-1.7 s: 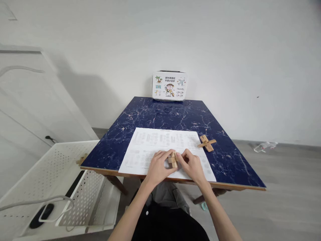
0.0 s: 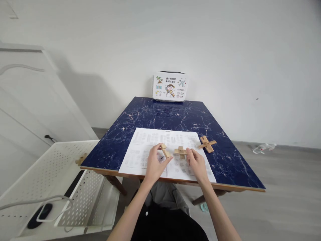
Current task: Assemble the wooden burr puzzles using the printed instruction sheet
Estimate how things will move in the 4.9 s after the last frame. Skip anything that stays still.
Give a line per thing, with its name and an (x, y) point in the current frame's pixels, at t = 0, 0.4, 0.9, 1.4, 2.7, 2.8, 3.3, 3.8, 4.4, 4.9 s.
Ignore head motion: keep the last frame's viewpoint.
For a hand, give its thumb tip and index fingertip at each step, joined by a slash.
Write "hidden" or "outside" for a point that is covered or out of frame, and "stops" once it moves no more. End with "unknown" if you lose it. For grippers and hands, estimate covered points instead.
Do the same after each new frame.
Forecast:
light notched wooden puzzle piece: (181, 153) (179, 153) (174, 160) (161, 149) (163, 146) (158, 142) (145, 135) (143, 136) stops
light notched wooden puzzle piece: (180, 152) (178, 153) (174, 162) (175, 155) hidden hidden hidden hidden hidden hidden
brown flat-slat wooden cross puzzle: (207, 144) (207, 144) (207, 144) (207, 144) (207, 144) (207, 144) (207, 144) (207, 144) (195, 143) (170, 157)
left hand: (170, 157)/(163, 144) (172, 162)/(167, 140) (178, 168)/(177, 152) (167, 154)/(158, 142) (167, 149)/(166, 142) (162, 145)/(161, 139) (150, 137)/(149, 132) (148, 137)/(147, 132) (161, 154)/(163, 145) (171, 172)/(171, 144)
right hand: (187, 149)/(190, 161) (184, 150)/(186, 164) (180, 154)/(183, 172) (182, 151)/(183, 163) (179, 159)/(176, 158) (178, 159)/(175, 160) (178, 161)/(175, 161) (189, 152)/(188, 147) (199, 146)/(196, 150) (178, 156)/(176, 156)

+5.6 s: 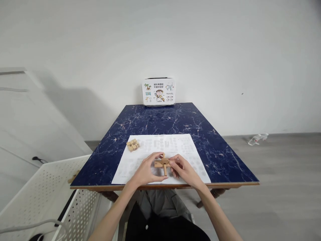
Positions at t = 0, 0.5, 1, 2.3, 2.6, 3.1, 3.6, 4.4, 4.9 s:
brown flat-slat wooden cross puzzle: (164, 164) (165, 164) (168, 163) (168, 164) (169, 162) (168, 160) stops
left hand: (166, 178)/(165, 154) (168, 179)/(166, 155) (169, 178)/(167, 156) (170, 178)/(167, 155) (170, 176)/(166, 154) (171, 173)/(166, 153) (173, 167)/(167, 160) (168, 162)/(167, 175) (168, 164)/(164, 177)
right hand: (170, 162)/(170, 163) (172, 160)/(171, 161) (178, 158)/(176, 158) (169, 169)/(167, 152) (171, 167)/(168, 155) (171, 164)/(170, 156) (174, 161)/(173, 152) (174, 162)/(172, 154) (175, 164)/(174, 163)

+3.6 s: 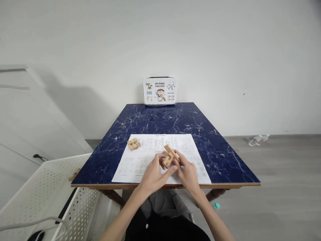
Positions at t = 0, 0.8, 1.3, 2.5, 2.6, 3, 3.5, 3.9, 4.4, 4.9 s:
brown flat-slat wooden cross puzzle: (170, 157) (170, 157) (169, 157) (171, 158) (171, 158) (171, 158) (166, 146) (148, 139) (143, 141) (143, 141)
left hand: (174, 166)/(168, 159) (169, 162)/(168, 174) (169, 163)/(166, 177) (161, 158)/(159, 167) (163, 159)/(160, 167) (173, 163)/(167, 157) (172, 150)/(169, 141) (156, 142)/(154, 136) (154, 160)/(157, 152) (139, 159)/(140, 163)
right hand: (175, 160)/(174, 152) (175, 161)/(173, 154) (177, 164)/(175, 163) (183, 157)/(181, 156) (183, 158)/(181, 154) (181, 159)/(176, 156) (183, 157)/(182, 154) (183, 158)/(181, 155) (183, 158)/(180, 157) (183, 158)/(179, 159)

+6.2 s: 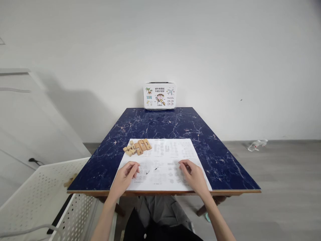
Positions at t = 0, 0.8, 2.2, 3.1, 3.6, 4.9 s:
light notched wooden puzzle piece: (130, 149) (130, 149) (130, 149) hidden hidden (116, 147)
left hand: (138, 165)/(139, 169) (138, 165)/(139, 169) (138, 166)/(139, 170) (139, 147)/(135, 140) (132, 150)/(129, 146) (121, 147)/(122, 144)

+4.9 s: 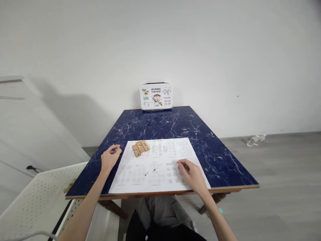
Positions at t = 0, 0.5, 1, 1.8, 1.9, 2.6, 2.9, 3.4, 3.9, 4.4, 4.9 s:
light notched wooden puzzle piece: (113, 151) (135, 154) (163, 159) (165, 169) (165, 169) (162, 170) (160, 170) (160, 169) (158, 167) (157, 172) (150, 181)
light notched wooden puzzle piece: hidden hidden hidden (173, 163) (173, 164) (173, 166) (177, 164) (167, 163) (164, 162) (158, 171) (148, 181)
left hand: (119, 150)/(120, 147) (125, 146)/(125, 144) (167, 163)/(169, 154) (171, 182)/(166, 159) (168, 180)/(164, 159) (164, 179)/(162, 159) (162, 177)/(162, 162) (165, 178)/(162, 162) (162, 175)/(158, 160) (160, 179)/(161, 161) (148, 186)/(162, 179)
right hand: (180, 164)/(177, 165) (181, 164)/(178, 165) (181, 164)/(177, 165) (176, 168)/(174, 159) (176, 169)/(174, 159) (176, 175)/(175, 160) (179, 171)/(179, 157) (168, 167)/(169, 156) (168, 168)/(168, 153) (166, 179)/(157, 162) (159, 193)/(148, 169)

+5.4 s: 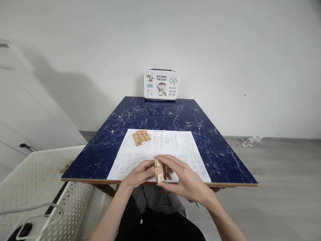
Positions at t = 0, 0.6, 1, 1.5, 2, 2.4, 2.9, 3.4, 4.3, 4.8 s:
light notched wooden puzzle piece: (159, 170) (156, 154) (152, 153) (155, 155) (155, 158) (156, 159) (156, 164) (154, 166) (157, 167) (192, 138)
light notched wooden puzzle piece: (159, 171) (155, 167) (153, 164) (153, 164) (153, 164) (152, 170) (153, 172) (148, 174) (150, 172) (189, 139)
light notched wooden puzzle piece: (169, 169) (169, 169) (170, 164) (167, 163) (162, 164) (164, 164) (162, 165) (159, 166) (160, 167) (192, 138)
left hand: (156, 169)/(165, 169) (161, 157)/(162, 157) (154, 155)/(154, 157) (153, 156)/(156, 151) (155, 160)/(158, 153) (157, 161)/(161, 154) (164, 176)/(162, 157) (163, 177)/(163, 158) (162, 180)/(162, 155) (161, 174)/(159, 155)
right hand: (161, 182)/(153, 157) (165, 166)/(167, 148) (171, 171)/(170, 157) (171, 166)/(167, 159) (164, 166)/(159, 163) (165, 166)/(159, 162) (165, 166)/(157, 162) (162, 170)/(155, 164) (165, 163)/(165, 164) (195, 136)/(198, 139)

